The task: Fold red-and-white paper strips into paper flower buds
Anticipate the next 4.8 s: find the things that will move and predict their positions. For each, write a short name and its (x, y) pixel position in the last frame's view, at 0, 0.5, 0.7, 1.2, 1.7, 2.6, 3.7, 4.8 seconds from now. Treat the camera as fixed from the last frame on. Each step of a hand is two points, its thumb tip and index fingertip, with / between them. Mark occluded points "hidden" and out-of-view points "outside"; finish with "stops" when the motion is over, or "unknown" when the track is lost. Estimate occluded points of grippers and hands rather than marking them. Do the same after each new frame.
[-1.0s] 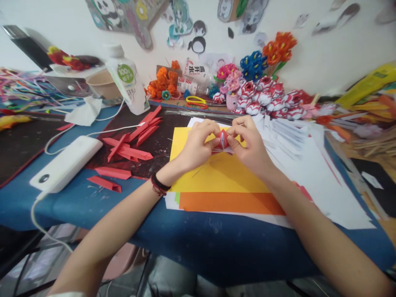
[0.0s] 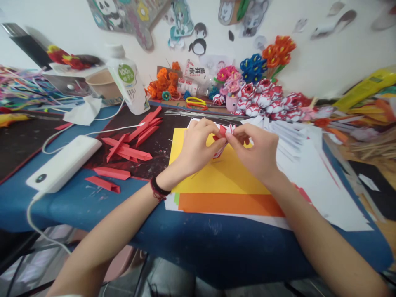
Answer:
left hand: (224, 138)/(220, 139) (221, 137)/(218, 140) (220, 137)/(218, 141) (219, 130)/(216, 136) (213, 129)/(210, 134) (217, 123)/(208, 131) (215, 126)/(211, 128) (223, 135)/(223, 132)
right hand: (227, 133)/(233, 142) (225, 136)/(230, 145) (226, 136)/(229, 143) (224, 141)/(225, 144) (227, 142)/(225, 145) (227, 143)/(225, 146) (231, 134)/(236, 140) (228, 132)/(231, 136)

